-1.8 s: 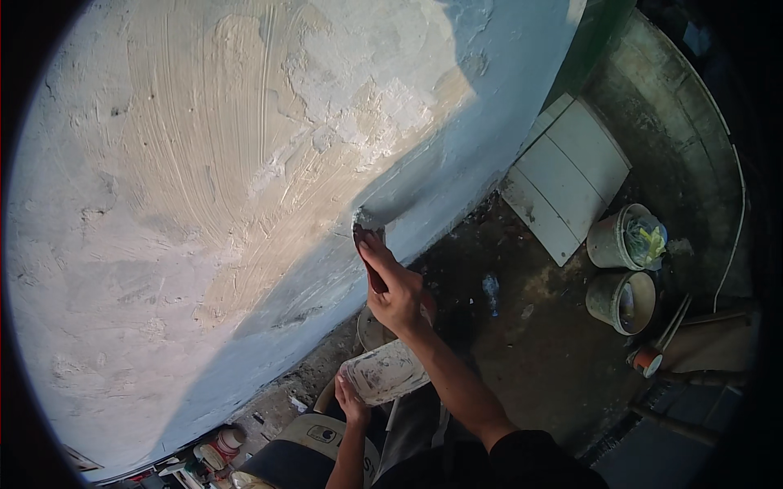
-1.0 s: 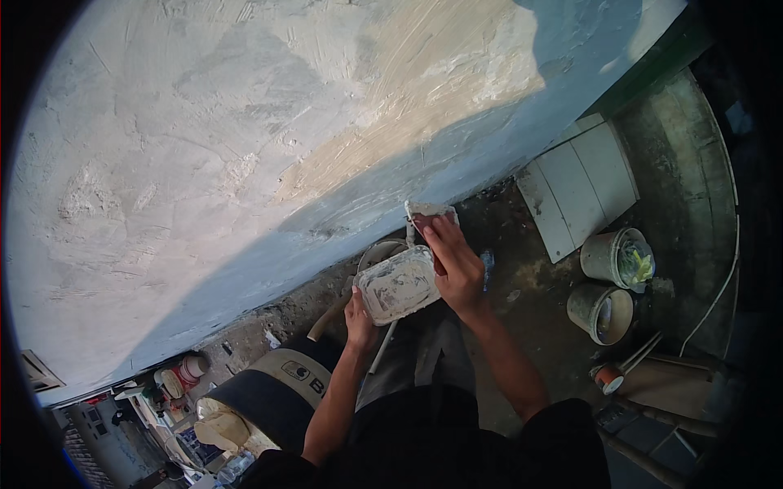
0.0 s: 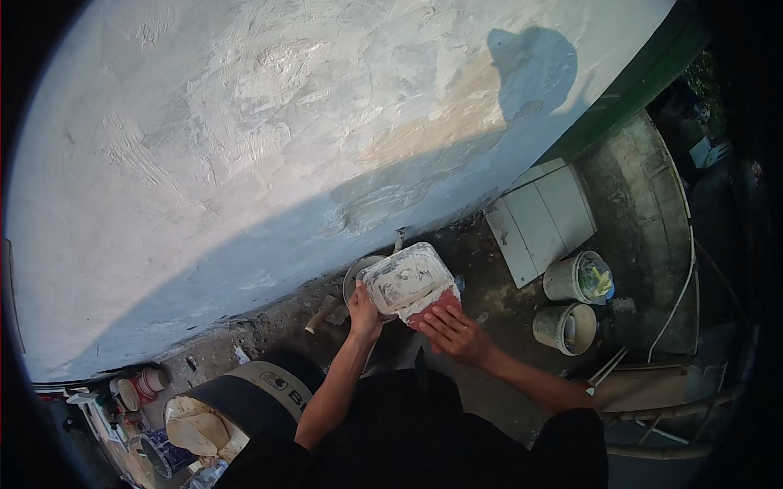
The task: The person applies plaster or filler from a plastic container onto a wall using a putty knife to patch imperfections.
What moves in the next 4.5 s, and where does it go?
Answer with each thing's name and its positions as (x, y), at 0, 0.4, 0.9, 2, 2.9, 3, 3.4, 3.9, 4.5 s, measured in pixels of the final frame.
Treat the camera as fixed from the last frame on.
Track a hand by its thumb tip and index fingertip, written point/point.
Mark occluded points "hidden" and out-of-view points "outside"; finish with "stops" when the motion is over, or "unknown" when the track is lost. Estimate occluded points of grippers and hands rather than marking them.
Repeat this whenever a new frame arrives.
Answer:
red putty knife: (433, 304) (452, 315) (466, 283) (469, 300) (487, 282) (484, 283) (467, 294) (459, 304) (528, 170)
rectangular plastic plaster container: (405, 279) (389, 255) (419, 262) (426, 268) (421, 262) (425, 263) (437, 258) (435, 255) (417, 270)
left hand: (359, 281)/(379, 276) (341, 265)/(361, 259) (372, 275)/(384, 265) (377, 276)/(397, 268) (376, 268)/(375, 248) (382, 270)/(380, 249) (394, 264)/(393, 245) (395, 258)/(397, 247) (376, 271)/(384, 268)
right hand: (434, 343)/(423, 325) (460, 342)/(449, 328) (477, 285)/(479, 278) (479, 299)/(484, 294) (494, 277)/(496, 268) (490, 276)/(492, 268) (470, 288)/(471, 283) (463, 297)/(459, 291) (534, 176)/(534, 170)

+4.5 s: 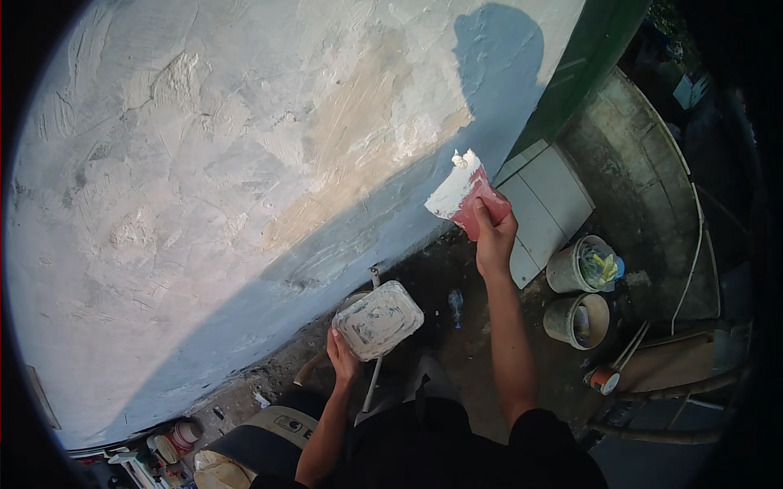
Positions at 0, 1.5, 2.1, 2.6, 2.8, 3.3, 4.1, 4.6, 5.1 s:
red putty knife: (469, 196) (475, 101) (469, 141) (407, 137) (429, 148) (468, 105) (492, 114) (392, 156) (459, 135)
rectangular plastic plaster container: (378, 320) (369, 305) (359, 309) (359, 310) (362, 306) (357, 311) stops
left hand: (334, 331)/(345, 323) (324, 319)/(334, 311) (314, 322)/(323, 310) (313, 322)/(322, 310) (315, 319)/(325, 308) (312, 325)/(322, 315) (313, 325)/(321, 311) (312, 326)/(320, 314) (311, 331)/(319, 319)
right hand: (476, 203)/(477, 192) (473, 119)/(475, 104) (472, 152)/(477, 134) (405, 167)/(409, 142) (442, 170)/(444, 149) (461, 127)/(465, 111) (491, 130)/(496, 116) (392, 197)/(395, 162) (454, 164)/(457, 145)

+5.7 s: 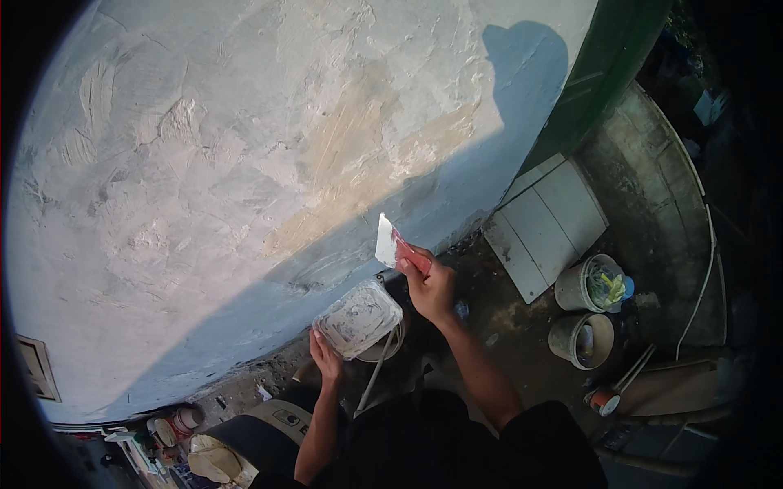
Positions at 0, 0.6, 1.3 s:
red putty knife: (398, 246) (404, 302) (360, 418)
rectangular plastic plaster container: (358, 319) (372, 329) (340, 428)
left hand: (315, 330)/(325, 321) (333, 343)/(336, 327) (317, 442)/(313, 428)
right hand: (407, 259)/(409, 243) (415, 305)/(418, 294) (363, 413)/(362, 409)

